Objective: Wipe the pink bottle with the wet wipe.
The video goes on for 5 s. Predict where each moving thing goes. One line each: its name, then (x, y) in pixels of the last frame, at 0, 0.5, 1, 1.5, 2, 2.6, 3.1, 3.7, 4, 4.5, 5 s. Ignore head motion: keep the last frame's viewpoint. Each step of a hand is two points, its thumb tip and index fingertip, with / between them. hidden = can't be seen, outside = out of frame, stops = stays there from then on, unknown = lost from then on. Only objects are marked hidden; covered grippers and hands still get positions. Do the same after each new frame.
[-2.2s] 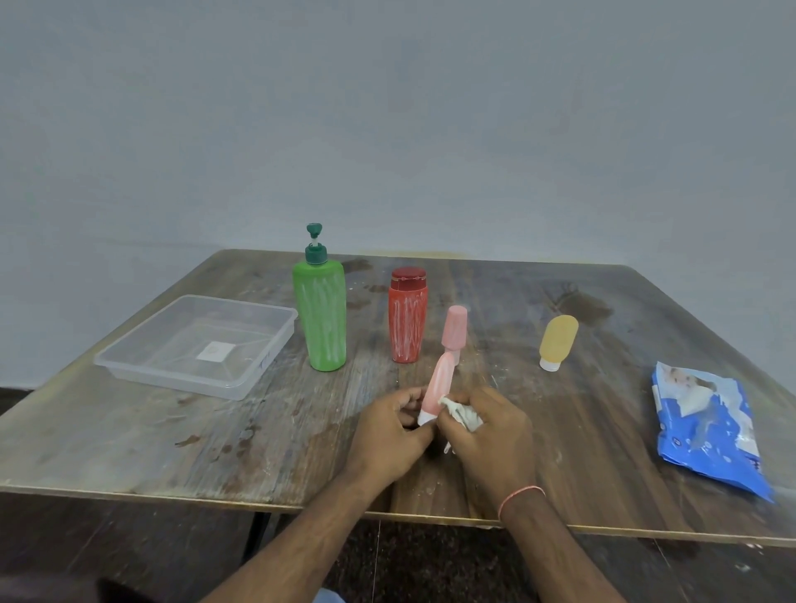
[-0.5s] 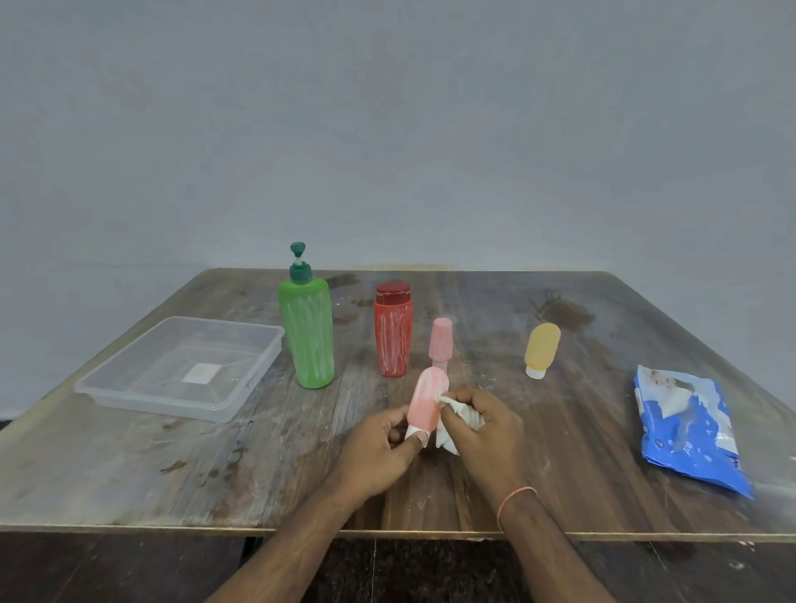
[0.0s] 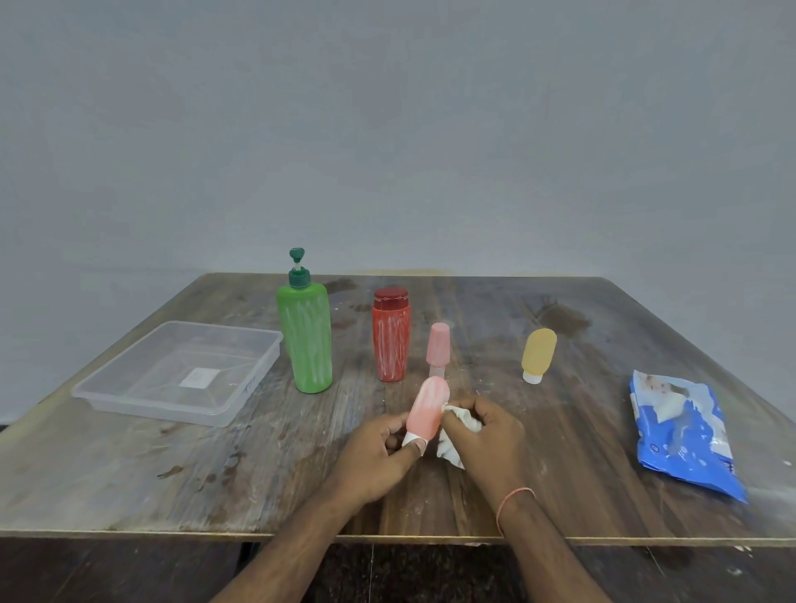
salmon pink squeeze bottle with white cap: (427, 413) (429, 418) (430, 419) (431, 425) (432, 428) (430, 428) (425, 431) (428, 428) (424, 412) (424, 424) (430, 423)
crumpled white wet wipe: (458, 424) (462, 419) (465, 421) (464, 420) (466, 422) (461, 426) (448, 431) (460, 416) (442, 440) (456, 423) (469, 410)
left hand: (421, 442)/(427, 414) (425, 446)/(424, 416) (424, 448)/(422, 417) (428, 454)/(433, 426) (429, 454)/(433, 428) (430, 453)/(434, 446) (430, 451)/(426, 456) (428, 454)/(433, 437) (423, 442)/(438, 421) (426, 446)/(434, 423) (427, 450)/(428, 421)
right hand: (447, 413)/(448, 414) (451, 408)/(454, 405) (456, 406)/(459, 414) (454, 409)/(456, 409) (455, 410)/(458, 415) (446, 423)/(442, 416) (428, 431)/(426, 421) (449, 417)/(441, 400) (426, 440)/(417, 427) (445, 421)/(436, 406) (460, 409)/(456, 396)

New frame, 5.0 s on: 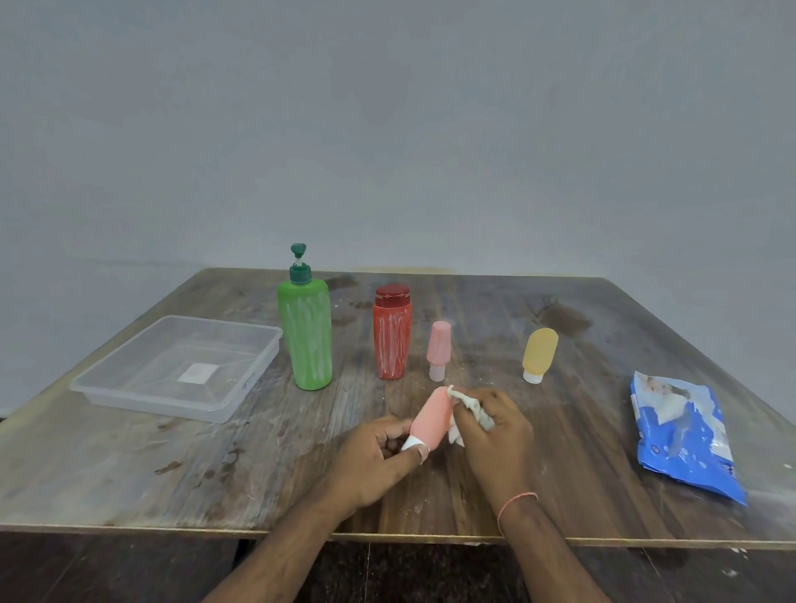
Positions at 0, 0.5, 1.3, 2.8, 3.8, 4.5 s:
salmon pink squeeze bottle with white cap: (430, 421) (416, 395) (409, 396) (371, 395) (384, 399) (384, 401)
crumpled white wet wipe: (470, 409) (431, 446) (414, 438) (406, 430) (414, 427) (416, 430)
left hand: (427, 448)/(428, 419) (407, 428)/(406, 394) (393, 403)/(412, 416) (347, 379)/(393, 397) (366, 382)/(401, 395) (364, 388)/(398, 402)
right hand: (461, 407)/(457, 395) (423, 435)/(420, 424) (413, 442)/(406, 429) (388, 429)/(383, 424) (398, 424)/(393, 417) (400, 425)/(398, 424)

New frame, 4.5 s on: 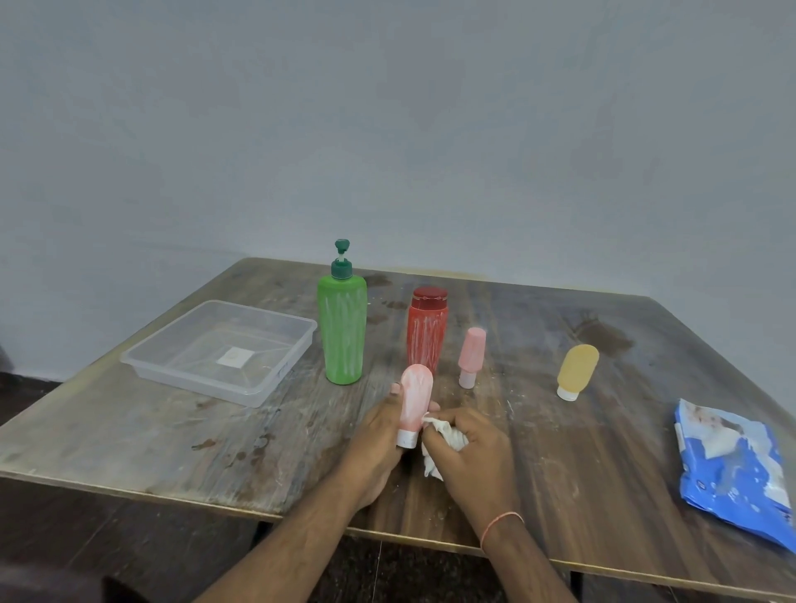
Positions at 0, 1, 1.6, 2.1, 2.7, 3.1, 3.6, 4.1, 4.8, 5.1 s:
crumpled white wet wipe: (445, 435) (435, 445) (430, 446) (443, 437) (434, 442) (438, 441) (452, 429) (448, 433) (452, 432) (456, 432)
left hand: (395, 388)/(428, 405) (396, 395)/(432, 410) (407, 398)/(435, 404) (410, 397)/(435, 403) (410, 398)/(434, 404) (413, 400)/(436, 402) (402, 397)/(429, 400) (406, 399)/(433, 403) (425, 443)/(433, 391) (428, 445)/(436, 392)
right hand: (429, 429)/(427, 428) (417, 439)/(417, 433) (417, 442)/(413, 432) (426, 432)/(426, 422) (420, 436)/(418, 429) (422, 433)/(421, 428) (436, 421)/(435, 424) (433, 426)/(431, 423) (435, 428)/(434, 417) (440, 430)/(436, 417)

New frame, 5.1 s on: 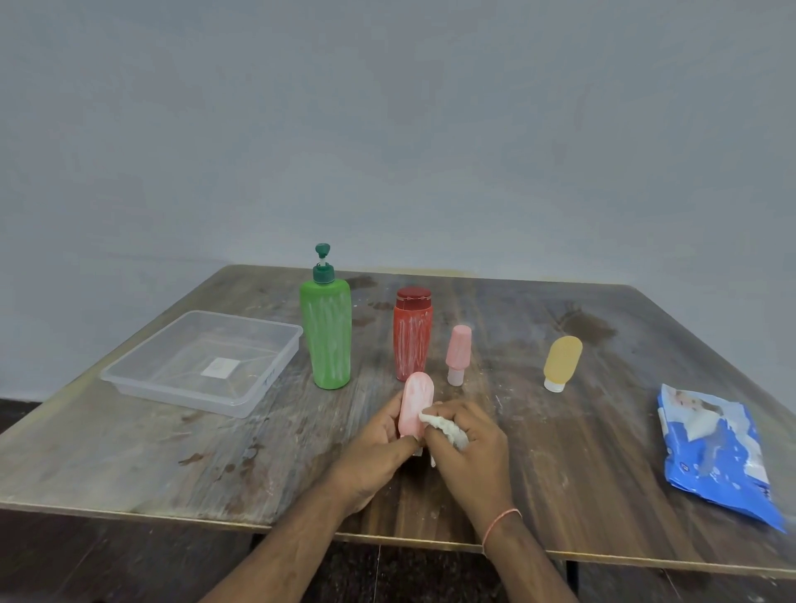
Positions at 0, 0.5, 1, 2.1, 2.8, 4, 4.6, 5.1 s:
salmon pink squeeze bottle with white cap: (414, 408) (416, 409) (417, 406) (417, 411) (417, 411) (426, 421) stops
crumpled white wet wipe: (445, 430) (447, 431) (436, 430) (446, 427) (448, 421) (470, 414) (461, 422) (470, 412)
right hand: (430, 429)/(425, 417) (431, 429)/(429, 420) (421, 429)/(421, 410) (426, 429)/(431, 403) (434, 422)/(430, 410) (451, 409)/(463, 391) (445, 423)/(455, 403) (451, 409)/(463, 398)

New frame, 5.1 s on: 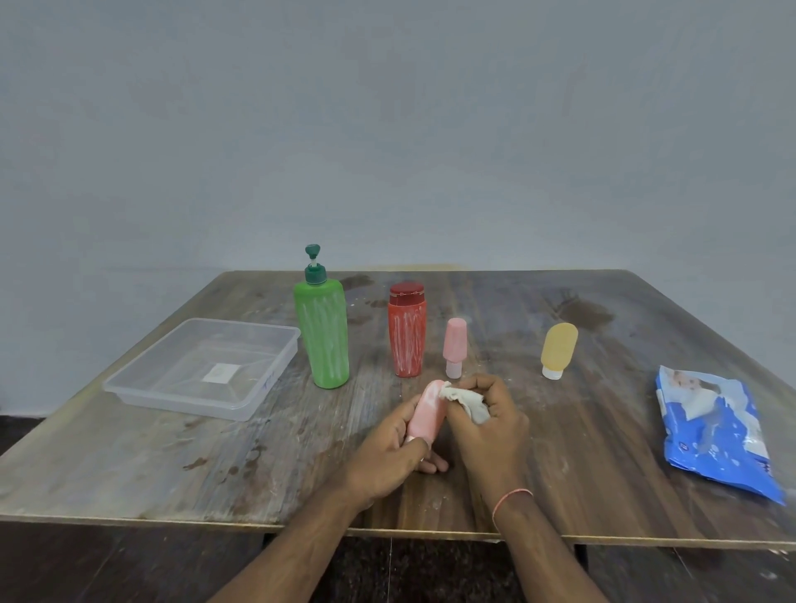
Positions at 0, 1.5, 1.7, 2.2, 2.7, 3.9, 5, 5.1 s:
salmon pink squeeze bottle with white cap: (427, 416) (425, 413) (419, 422) (423, 412) (419, 406) (413, 419) (398, 398) (398, 397)
crumpled white wet wipe: (466, 403) (451, 383) (433, 404) (446, 388) (411, 453) (431, 411) (420, 437) (418, 438)
left hand: (425, 442)/(435, 388) (426, 439)/(430, 379) (426, 436)/(439, 389) (425, 434)/(431, 379) (389, 393)/(432, 393) (395, 388)/(429, 421) (380, 389)/(399, 370) (382, 388)/(398, 364)
right hand: (448, 402)/(459, 389) (442, 386)/(444, 373) (435, 414)/(424, 396) (439, 390)/(437, 379) (417, 454)/(404, 447) (437, 420)/(426, 403) (403, 430)/(418, 426) (402, 430)/(414, 431)

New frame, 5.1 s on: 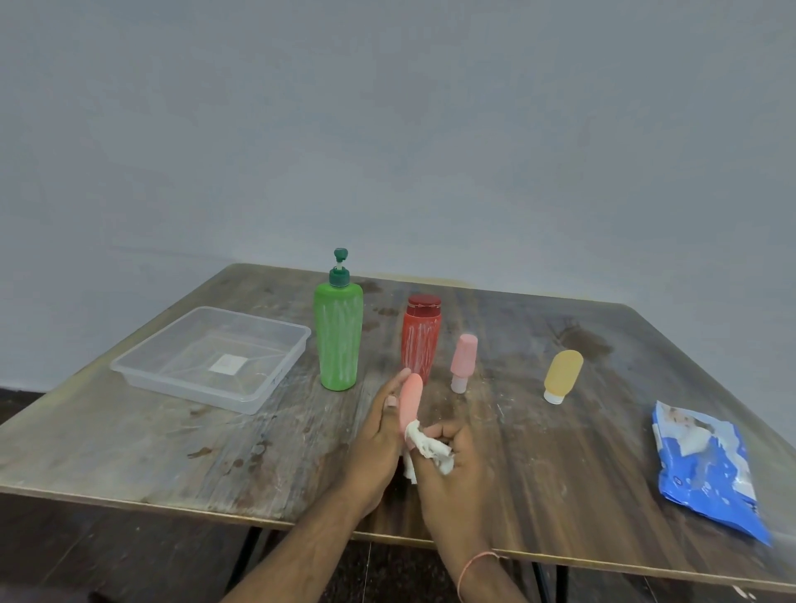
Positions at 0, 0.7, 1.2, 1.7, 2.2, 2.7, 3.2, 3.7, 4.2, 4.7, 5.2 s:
salmon pink squeeze bottle with white cap: (409, 405) (416, 423) (414, 404) (414, 431) (404, 419) (407, 426) (406, 441) (410, 397) (400, 421) (398, 416) (460, 402)
crumpled white wet wipe: (428, 448) (445, 388) (407, 446) (439, 401) (429, 439) (417, 394) (416, 414) (411, 422) (424, 401) (442, 467) (528, 468)
left hand: (394, 396)/(411, 373) (395, 398)/(426, 423) (379, 396)/(428, 418) (387, 396)/(433, 428) (373, 392)/(422, 405) (387, 397)/(428, 405) (385, 398)/(432, 418) (374, 393)/(423, 414) (378, 389)/(423, 397) (368, 390)/(410, 395) (459, 407)/(466, 386)
right hand: (412, 438)/(425, 440) (434, 385)/(440, 377) (412, 464)/(398, 444) (441, 407)/(435, 393) (431, 443)/(414, 429) (424, 416)/(411, 392) (423, 442)/(411, 417) (416, 450)/(404, 428) (429, 425)/(419, 400) (455, 478)/(437, 467) (536, 468)/(531, 470)

